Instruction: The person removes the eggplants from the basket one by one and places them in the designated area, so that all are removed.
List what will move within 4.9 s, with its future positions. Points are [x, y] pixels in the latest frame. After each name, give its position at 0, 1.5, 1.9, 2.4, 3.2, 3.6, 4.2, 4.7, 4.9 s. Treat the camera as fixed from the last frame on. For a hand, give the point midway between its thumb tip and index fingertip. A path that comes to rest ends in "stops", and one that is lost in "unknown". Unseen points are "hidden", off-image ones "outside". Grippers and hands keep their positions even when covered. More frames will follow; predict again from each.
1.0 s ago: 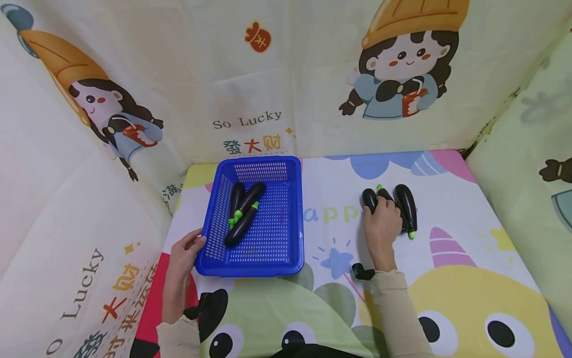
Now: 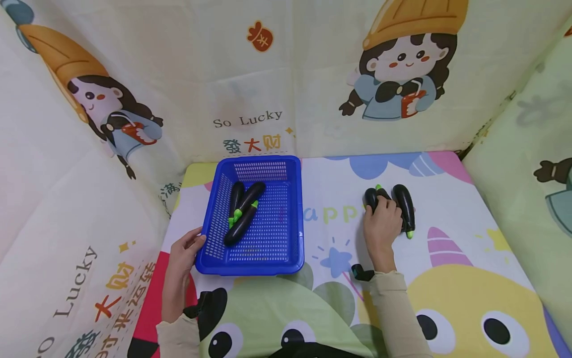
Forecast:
dark purple toy eggplant: [372, 201] [378, 211] stops
right hand: [377, 202] [316, 196] [291, 203] [260, 221] [244, 233] [237, 230] [233, 230] [233, 234] [234, 235]

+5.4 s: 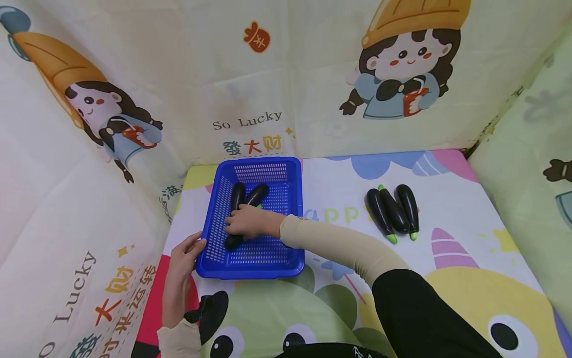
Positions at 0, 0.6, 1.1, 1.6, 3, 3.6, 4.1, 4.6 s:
dark purple toy eggplant: [240, 232] [243, 232] [242, 232] [238, 221] [278, 181] [307, 181] [330, 189] [348, 199]
right hand: [230, 239] [234, 237] [233, 234] [232, 222] [275, 179] [306, 179] [330, 187] [349, 196]

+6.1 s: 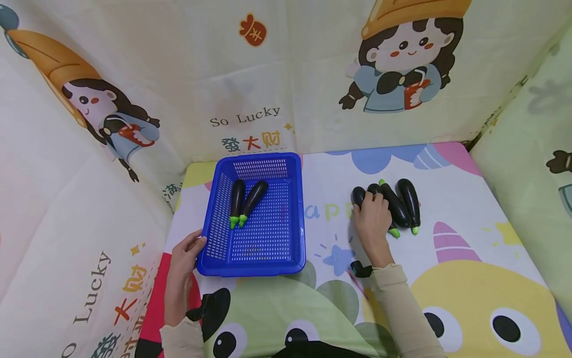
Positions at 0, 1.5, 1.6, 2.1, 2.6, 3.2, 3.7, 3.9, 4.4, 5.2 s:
dark purple toy eggplant: [361, 201] hidden hidden [364, 214] stops
right hand: [363, 201] [344, 193] [338, 192] [321, 185] [299, 181] [268, 174] [247, 181] [242, 182] [242, 191] [253, 196]

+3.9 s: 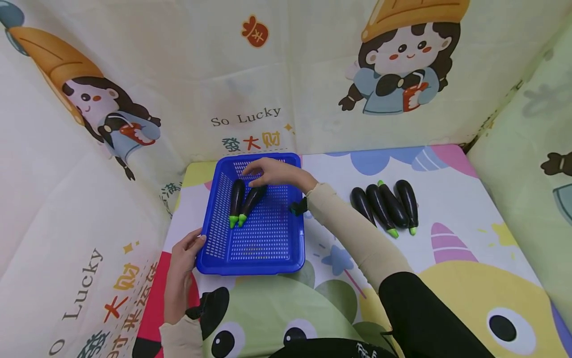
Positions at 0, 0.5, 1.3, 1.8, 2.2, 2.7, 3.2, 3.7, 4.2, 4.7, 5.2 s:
dark purple toy eggplant: [252, 201] [252, 201] [252, 200] [252, 202] [252, 199] [262, 185] [280, 178] [314, 169] [358, 179] [399, 185] [427, 197]
right hand: [243, 181] [242, 190] [252, 196] [253, 195] [254, 193] [267, 181] [285, 179] [318, 174] [365, 186] [407, 192] [435, 204]

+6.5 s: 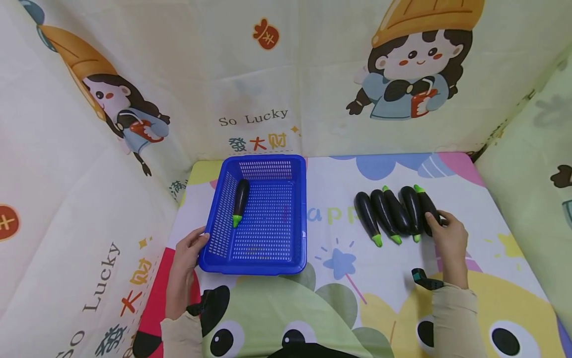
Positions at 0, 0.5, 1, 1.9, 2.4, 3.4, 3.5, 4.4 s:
right hand: [439, 214] [440, 215] [446, 209] [377, 194] [335, 189] [268, 189] [264, 190] [242, 198]

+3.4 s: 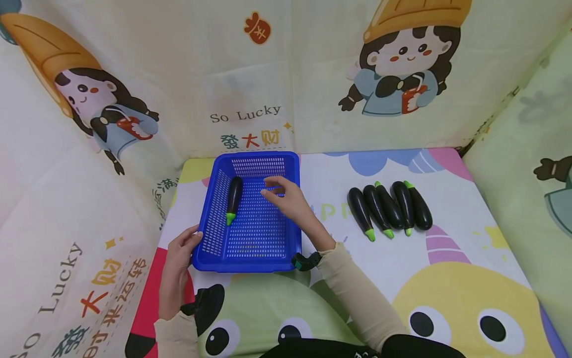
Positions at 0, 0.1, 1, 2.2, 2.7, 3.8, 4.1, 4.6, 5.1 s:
dark purple toy eggplant: [234, 199] [234, 199] [234, 199] [234, 198] [234, 198] [237, 196] [240, 192] [240, 185] [247, 177]
right hand: [262, 186] [258, 187] [236, 195] [234, 200] [234, 198] [237, 197] [241, 191] [242, 185] [249, 178]

